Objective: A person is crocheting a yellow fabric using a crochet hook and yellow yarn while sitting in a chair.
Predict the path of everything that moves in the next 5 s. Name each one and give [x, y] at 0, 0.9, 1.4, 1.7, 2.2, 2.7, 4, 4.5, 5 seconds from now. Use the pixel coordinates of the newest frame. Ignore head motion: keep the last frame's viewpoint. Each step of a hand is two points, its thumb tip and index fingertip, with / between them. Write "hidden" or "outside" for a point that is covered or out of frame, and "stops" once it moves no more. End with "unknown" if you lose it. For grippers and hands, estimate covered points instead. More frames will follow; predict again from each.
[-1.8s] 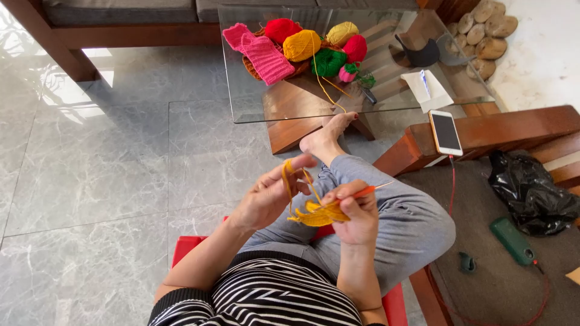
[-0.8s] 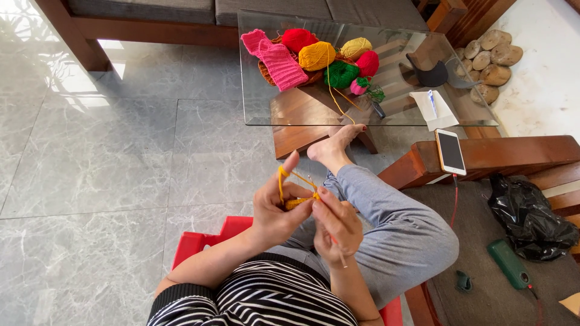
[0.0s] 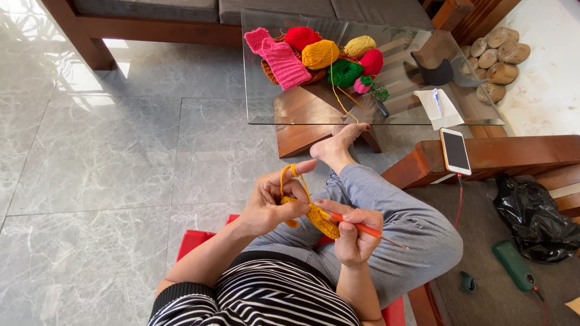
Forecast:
orange crochet hook: [357, 225] [364, 212] [360, 229] [366, 221] [366, 218] [359, 219] [340, 221] [346, 231] [349, 236]
yellow crocheted fabric: [316, 217] [324, 223] [322, 218] [323, 222] [327, 223] [324, 215] [306, 217] stops
left hand: [309, 209]/[311, 160] [318, 215]/[325, 173] [312, 205]/[319, 185] [311, 210]/[317, 185] [315, 212]/[322, 187] [320, 215]/[321, 176] [314, 207]/[305, 151] [311, 207]/[307, 160] [309, 207]/[312, 168]
right hand: [346, 222]/[348, 219] [367, 209]/[366, 207] [348, 224]/[348, 223] [359, 218]/[360, 217] [360, 217]/[362, 214] [353, 217]/[356, 213] [327, 214]/[326, 212] [329, 223]/[329, 219] [337, 233]/[336, 227]

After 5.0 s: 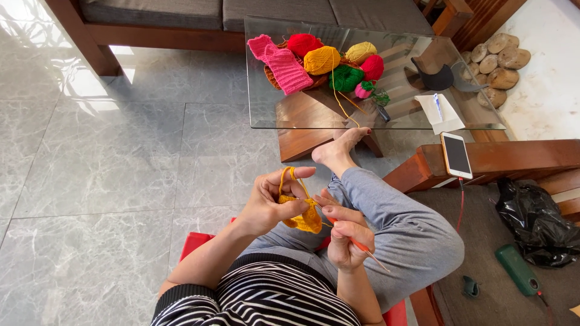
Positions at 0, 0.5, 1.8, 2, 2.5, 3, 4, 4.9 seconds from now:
orange crochet hook: [350, 236] [357, 232] [347, 217] [351, 206] [353, 217] [321, 217] [344, 206] [349, 211]
yellow crocheted fabric: [304, 216] [291, 238] [321, 212] [321, 212] [320, 213] [306, 195] [316, 212] [323, 224]
left hand: [310, 209]/[313, 169] [299, 222]/[315, 204] [318, 210]/[321, 180] [313, 214]/[317, 185] [307, 210]/[313, 190] [314, 196]/[307, 171] [310, 207]/[306, 194] [295, 187]/[301, 200]
right hand: [338, 233]/[337, 228] [350, 233]/[347, 231] [341, 215]/[343, 213] [356, 207]/[352, 203] [344, 214]/[344, 212] [308, 208]/[311, 205] [343, 204]/[343, 203] [350, 211]/[348, 208]

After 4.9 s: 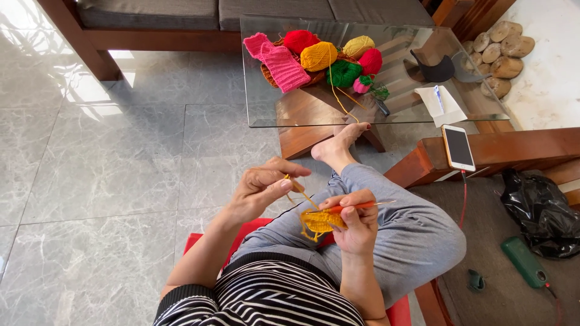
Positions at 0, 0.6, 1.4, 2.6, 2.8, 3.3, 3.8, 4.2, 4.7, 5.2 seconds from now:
orange crochet hook: [348, 206] [348, 206] [334, 219] [352, 220] [355, 217] [348, 209] [350, 207] [349, 218] [333, 218] [343, 223]
yellow crocheted fabric: [322, 221] [322, 218] [309, 201] [314, 225] [315, 227] [315, 218] [325, 223] [318, 218] [313, 204] [314, 208]
left hand: [291, 184]/[298, 198] [301, 182]/[297, 142] [315, 204]/[308, 171] [303, 212]/[302, 198] [300, 216]/[296, 203] [319, 213]/[312, 198] [300, 181]/[283, 201] [317, 214]/[316, 178] [318, 203]/[312, 173] [308, 200]/[302, 180]
right hand: [348, 207]/[347, 204] [347, 206]/[345, 204] [321, 212]/[323, 210] [349, 218]/[347, 217] [353, 213]/[349, 213] [345, 208]/[346, 205] [356, 205]/[351, 203] [342, 215]/[344, 212] [322, 212]/[324, 208] [337, 219]/[340, 214]

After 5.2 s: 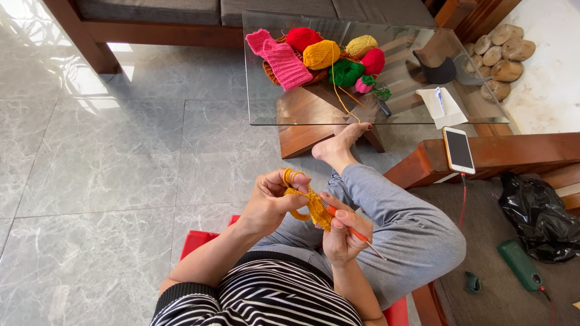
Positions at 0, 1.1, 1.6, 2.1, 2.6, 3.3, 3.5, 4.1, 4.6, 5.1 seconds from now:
orange crochet hook: [344, 224] [350, 231] [338, 240] [353, 227] [338, 199] [358, 201] [359, 212] [348, 222] [361, 205] [353, 220]
yellow crocheted fabric: [315, 208] [307, 225] [307, 220] [313, 224] [310, 202] [326, 210] [327, 211] [328, 203] [325, 213] [318, 207]
left hand: [309, 200]/[304, 180] [300, 218]/[307, 200] [305, 210]/[307, 191] [302, 210]/[304, 193] [319, 199]/[306, 185] [317, 204]/[317, 183] [325, 210]/[318, 163] [321, 202]/[324, 169] [315, 212]/[319, 165] [315, 204]/[316, 170]
right hand: [339, 220]/[342, 214] [345, 232]/[345, 227] [320, 238]/[328, 232] [346, 228]/[347, 224] [330, 198]/[331, 196] [355, 198]/[353, 197] [350, 206]/[348, 204] [340, 219]/[343, 218] [364, 204]/[357, 201] [336, 214]/[336, 211]

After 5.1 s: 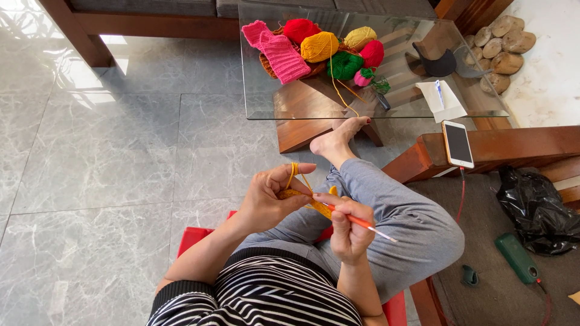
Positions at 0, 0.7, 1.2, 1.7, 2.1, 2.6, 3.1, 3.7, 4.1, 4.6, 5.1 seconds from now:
orange crochet hook: [352, 218] [338, 223] [357, 213] [345, 208] [324, 219] [347, 220] [347, 231] [342, 213] [358, 205] [349, 217] [339, 220]
yellow crocheted fabric: [316, 205] [314, 197] [318, 214] [313, 204] [310, 196] [316, 206] [311, 215] [311, 209] [329, 218] [318, 213] [312, 209]
left hand: [313, 201]/[314, 167] [311, 202]/[312, 157] [306, 206]/[311, 174] [320, 204]/[316, 162] [316, 199]/[315, 163] [308, 198]/[312, 169] [304, 200]/[316, 200] [322, 207]/[326, 183] [302, 201]/[285, 216] [323, 209]/[317, 162] [318, 212]/[317, 164]
right hand: [334, 212]/[335, 209] [323, 219]/[328, 211] [350, 211]/[350, 209] [337, 204]/[338, 201] [310, 204]/[311, 206] [338, 214]/[340, 210] [331, 224]/[335, 216] [331, 208]/[334, 207] [367, 205]/[361, 203] [338, 214]/[339, 210] [323, 215]/[325, 210]

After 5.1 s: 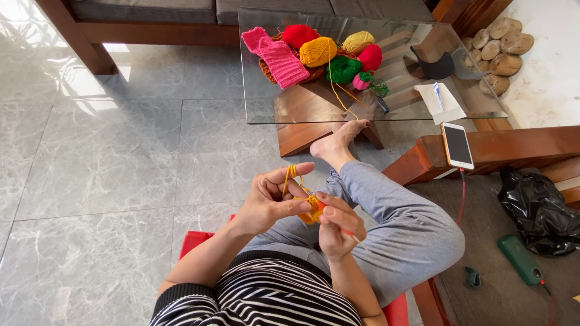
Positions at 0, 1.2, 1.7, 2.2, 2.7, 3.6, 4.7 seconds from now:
orange crochet hook: [337, 221] [333, 236] [348, 230] [352, 217] [340, 201] [334, 189] [285, 144]
yellow crocheted fabric: [311, 210] [303, 211] [306, 215] [311, 219] [315, 208] [314, 219] [287, 161]
left hand: [316, 213]/[314, 166] [302, 200]/[307, 174] [300, 199]/[301, 185] [301, 199]/[302, 188] [314, 203]/[309, 179] [304, 192]/[295, 198] [268, 147]/[266, 151]
right hand: [322, 216]/[323, 211] [312, 229]/[318, 226] [334, 227]/[334, 221] [346, 217]/[344, 214] [330, 199]/[330, 197] [327, 191]/[327, 182] [342, 142]/[339, 144]

